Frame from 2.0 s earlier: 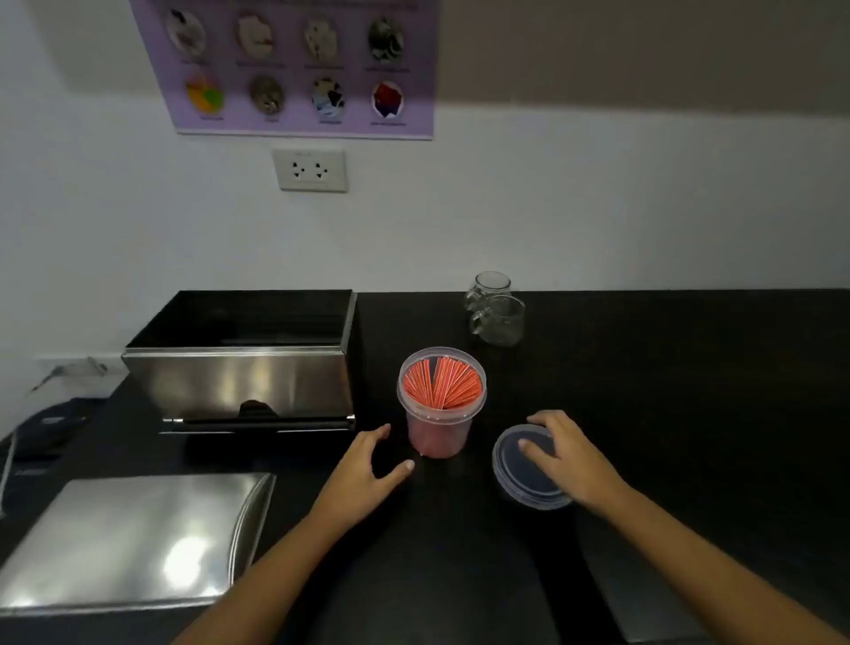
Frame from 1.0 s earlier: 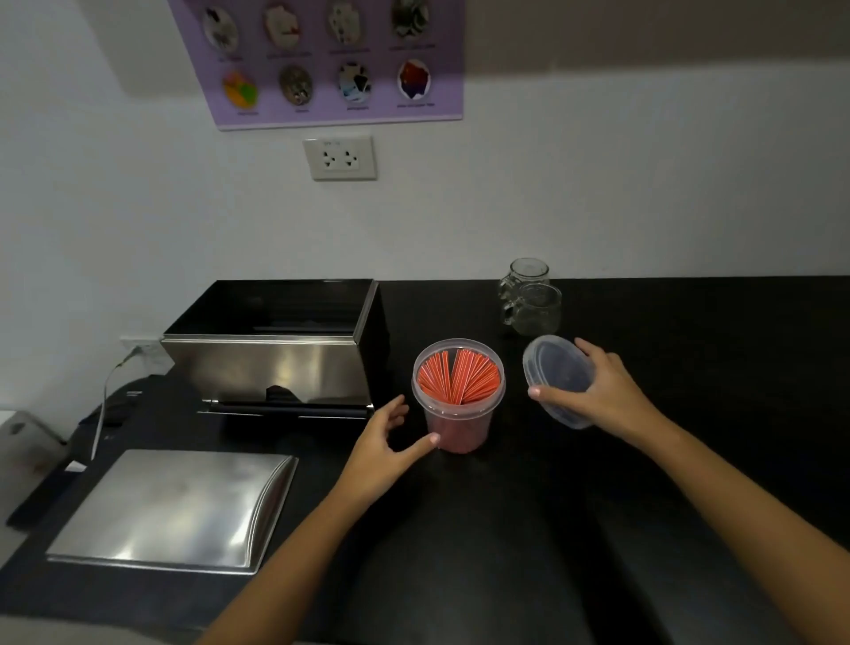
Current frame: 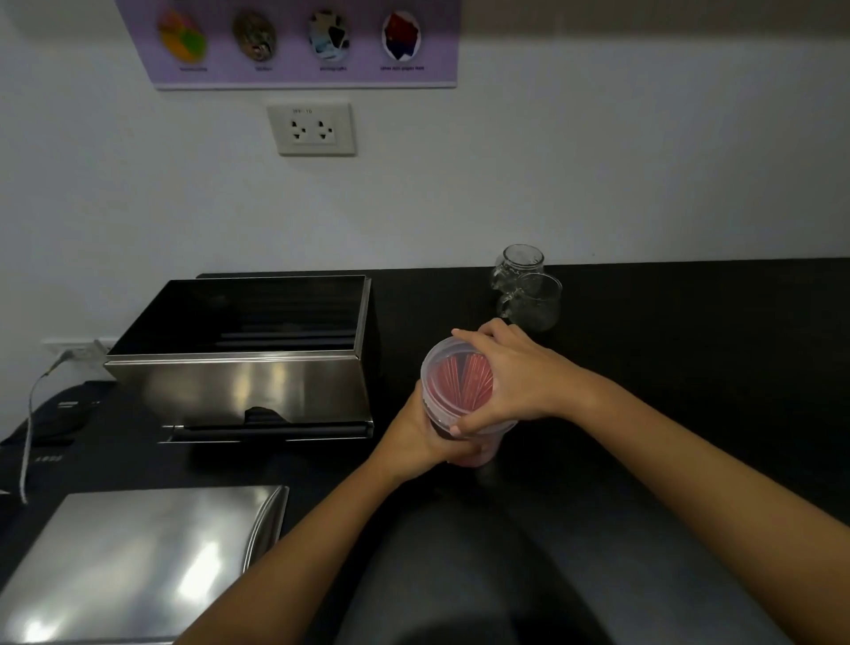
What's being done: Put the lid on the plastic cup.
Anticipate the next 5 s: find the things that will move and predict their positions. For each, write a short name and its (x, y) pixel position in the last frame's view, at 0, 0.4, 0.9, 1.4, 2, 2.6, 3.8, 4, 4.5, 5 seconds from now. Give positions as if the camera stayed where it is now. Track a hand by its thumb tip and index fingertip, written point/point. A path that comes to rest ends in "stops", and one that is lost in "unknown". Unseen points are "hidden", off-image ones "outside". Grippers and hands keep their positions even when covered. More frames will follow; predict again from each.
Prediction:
left hand: (485, 449)/(456, 371) (485, 451)/(456, 373) (487, 452)/(452, 371) (488, 452)/(456, 374) (485, 452)/(455, 375) (488, 455)/(466, 378) (484, 454)/(466, 373) (485, 458)/(462, 371) (431, 475)/(398, 416) (344, 487)/(349, 456)
right hand: (451, 432)/(449, 324) (448, 433)/(447, 327) (463, 439)/(438, 339) (461, 425)/(459, 335) (472, 438)/(471, 340) (466, 447)/(472, 344) (442, 441)/(434, 341) (441, 439)/(435, 339) (449, 387)/(450, 325) (397, 407)/(389, 367)

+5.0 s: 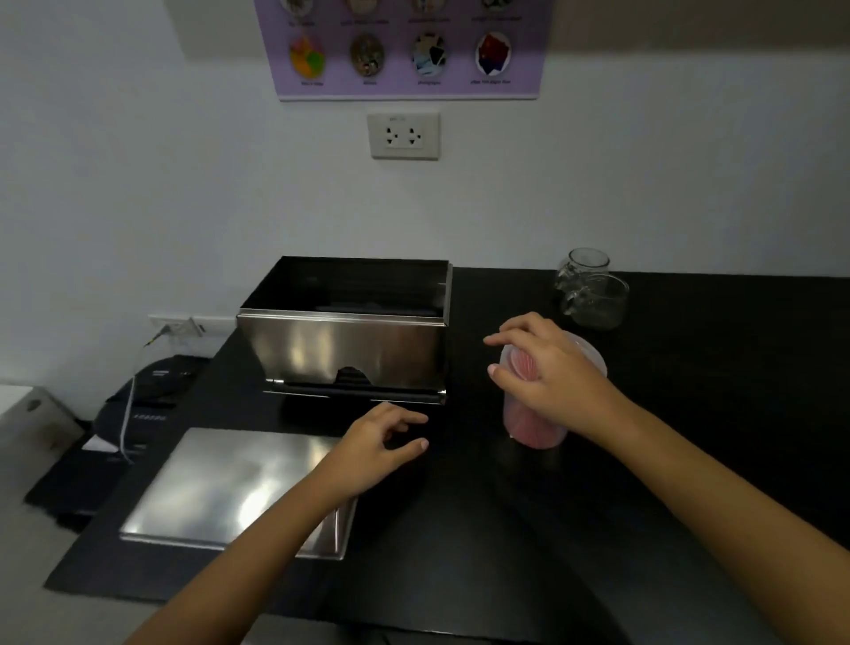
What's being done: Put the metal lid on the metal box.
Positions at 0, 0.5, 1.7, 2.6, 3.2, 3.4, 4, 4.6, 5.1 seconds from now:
shiny rectangular metal lid: (248, 491) (248, 491) (238, 487) (262, 481) (275, 452) (261, 413) (291, 300) (330, 271) (343, 276)
left hand: (424, 441)/(428, 416) (325, 443)/(340, 428) (207, 461)/(196, 440) (229, 456)/(236, 425) (220, 426)/(236, 392) (200, 391)/(214, 356) (221, 278)/(234, 260) (270, 252)/(279, 252) (286, 257)/(290, 262)
right hand: (485, 365)/(477, 333) (398, 393)/(415, 354) (334, 475)/(369, 466) (358, 464)/(405, 455) (382, 419)/(422, 407) (379, 374)/(419, 355) (391, 258)/(415, 264) (402, 238)/(446, 240) (413, 247)/(455, 244)

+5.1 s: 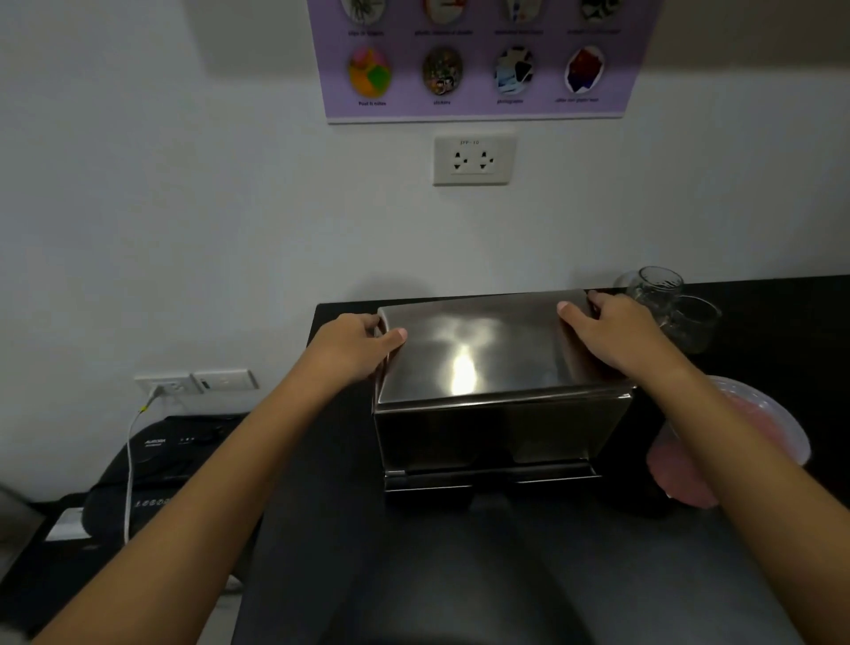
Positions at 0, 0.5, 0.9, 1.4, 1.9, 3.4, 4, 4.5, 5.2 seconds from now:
left hand: (406, 325)/(392, 325) (408, 325)/(389, 330) (404, 325)/(384, 327) (407, 327)/(385, 329) (403, 333)/(381, 316) (375, 320)/(386, 334) (370, 332)/(381, 324) (371, 389)/(381, 364) (406, 451)/(394, 412)
right hand: (557, 301)/(586, 289) (556, 305)/(584, 297) (552, 303)/(581, 301) (554, 305)/(582, 312) (599, 310)/(579, 316) (578, 308)/(567, 311) (584, 310)/(571, 309) (604, 331)/(584, 325) (570, 442)/(579, 392)

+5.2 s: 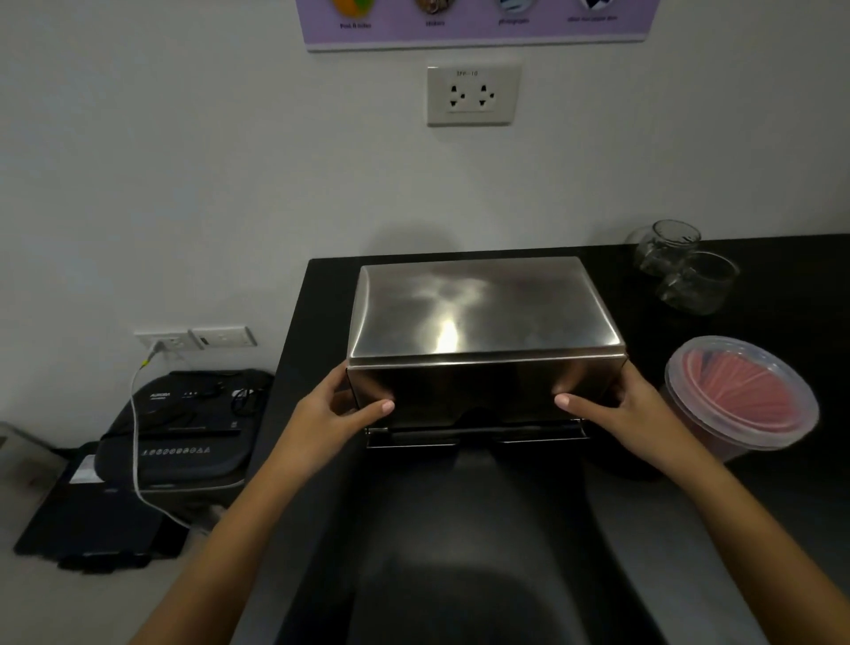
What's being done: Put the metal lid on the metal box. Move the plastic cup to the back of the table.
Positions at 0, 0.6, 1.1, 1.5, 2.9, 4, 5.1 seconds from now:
clear round plastic lid: (742, 390) (742, 390) (742, 390) (742, 390) (650, 266) (604, 209) (605, 209)
clear plastic cup of red straws: (720, 418) (720, 418) (720, 418) (720, 418) (640, 293) (597, 234) (597, 237)
left hand: (387, 409)/(376, 368) (372, 412)/(361, 381) (495, 487)/(482, 462) (684, 477)/(649, 409) (660, 308)/(607, 279) (599, 242)/(574, 225) (637, 270)/(581, 248)
right hand: (558, 403)/(573, 351) (594, 433)/(605, 396) (678, 480)/(667, 434) (775, 482)/(766, 427) (648, 323)/(652, 283) (599, 255)/(612, 234) (653, 264)/(659, 237)

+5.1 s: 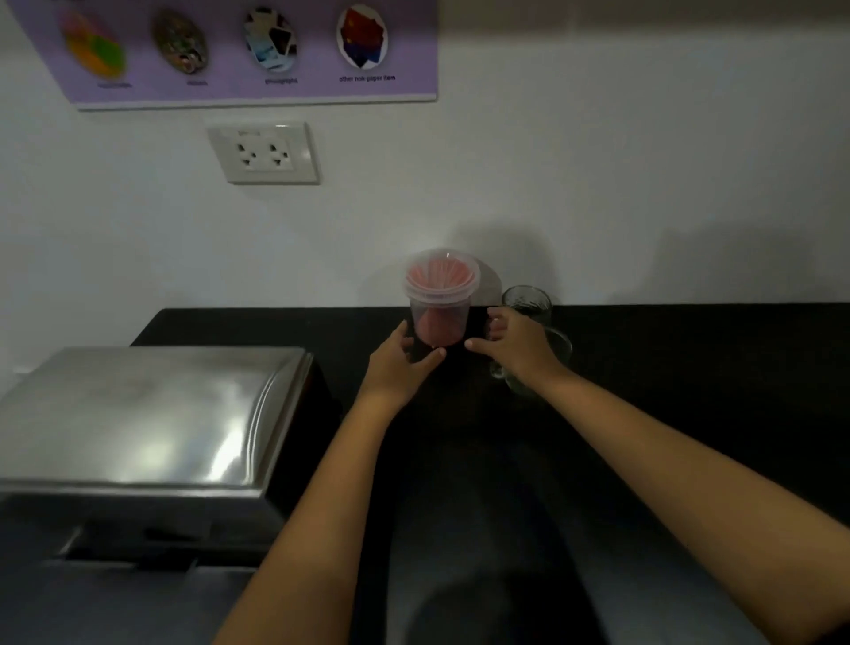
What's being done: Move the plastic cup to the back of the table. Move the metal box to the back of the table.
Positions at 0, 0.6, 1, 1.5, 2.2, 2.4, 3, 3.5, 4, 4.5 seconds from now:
shiny rectangular metal lid: (149, 416) (149, 416) (149, 416) (149, 416) (167, 406) (174, 406) (217, 369) (252, 317) (266, 277) (282, 262)
stainless steel dispenser box: (166, 481) (166, 481) (166, 481) (166, 481) (165, 473) (171, 470) (215, 428) (252, 369) (266, 321) (284, 304)
left hand: (444, 349)/(401, 317) (427, 546)/(430, 486) outside/(283, 629) outside (26, 542)/(81, 437) (71, 519)/(78, 428) (121, 470)/(136, 406) (161, 410)/(179, 357) (183, 359)/(196, 313) (210, 340)/(213, 300)
right hand: (462, 344)/(487, 310) (477, 476)/(503, 425) (360, 602)/(413, 530) (234, 589)/(308, 495) (225, 536)/(306, 462) (226, 533)/(306, 466) (284, 477)/(317, 423) (318, 405)/(350, 363) (334, 351)/(356, 321) (343, 335)/(361, 309)

